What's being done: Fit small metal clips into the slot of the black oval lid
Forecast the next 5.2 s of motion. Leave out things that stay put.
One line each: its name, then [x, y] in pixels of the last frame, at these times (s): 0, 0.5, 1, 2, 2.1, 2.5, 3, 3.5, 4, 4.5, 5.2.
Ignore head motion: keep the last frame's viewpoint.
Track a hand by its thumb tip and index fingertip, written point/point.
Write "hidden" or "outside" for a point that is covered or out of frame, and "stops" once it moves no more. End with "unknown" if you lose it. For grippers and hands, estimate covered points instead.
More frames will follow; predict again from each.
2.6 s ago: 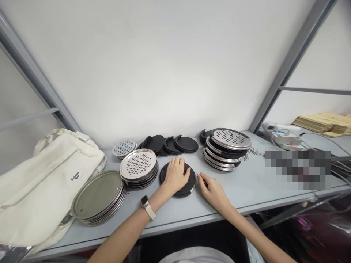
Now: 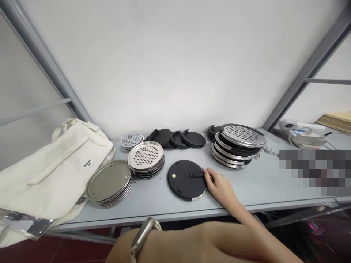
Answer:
right hand: [205, 171]/[205, 179] [205, 171]/[206, 180] [204, 173]/[204, 179] [206, 171]/[206, 179] [206, 171]/[206, 179] [206, 172]/[206, 178] [206, 171]/[205, 179] [207, 170]/[203, 177] [206, 170]/[204, 178] [207, 170]/[204, 178] [208, 167]/[212, 176]

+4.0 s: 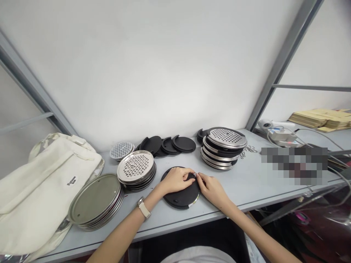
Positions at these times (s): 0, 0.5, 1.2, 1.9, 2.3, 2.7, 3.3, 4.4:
black oval lid: [180, 188] [181, 188] [177, 184] [181, 190] [181, 190] [177, 183] [176, 176] [176, 178]
small metal clip: [196, 175] [196, 175] [196, 175] [197, 175] [195, 175] [189, 168] stops
left hand: [193, 180]/[195, 175] [194, 180]/[195, 176] [192, 175]/[187, 169] [196, 185]/[193, 180] [195, 183]/[192, 178] [189, 172]/[188, 169] [188, 171]/[190, 167] [188, 171]/[190, 165]
right hand: [197, 175]/[196, 183] [198, 175]/[196, 183] [199, 171]/[203, 181] [198, 173]/[199, 180] [197, 176]/[197, 184] [191, 168]/[194, 176] [190, 168]/[189, 173] [192, 166]/[195, 172]

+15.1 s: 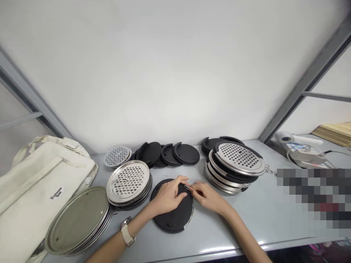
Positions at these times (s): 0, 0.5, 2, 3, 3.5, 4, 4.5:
left hand: [185, 194]/[189, 182] [185, 194]/[189, 182] [185, 193]/[185, 186] [184, 195]/[179, 196] [184, 194]/[178, 197] stops

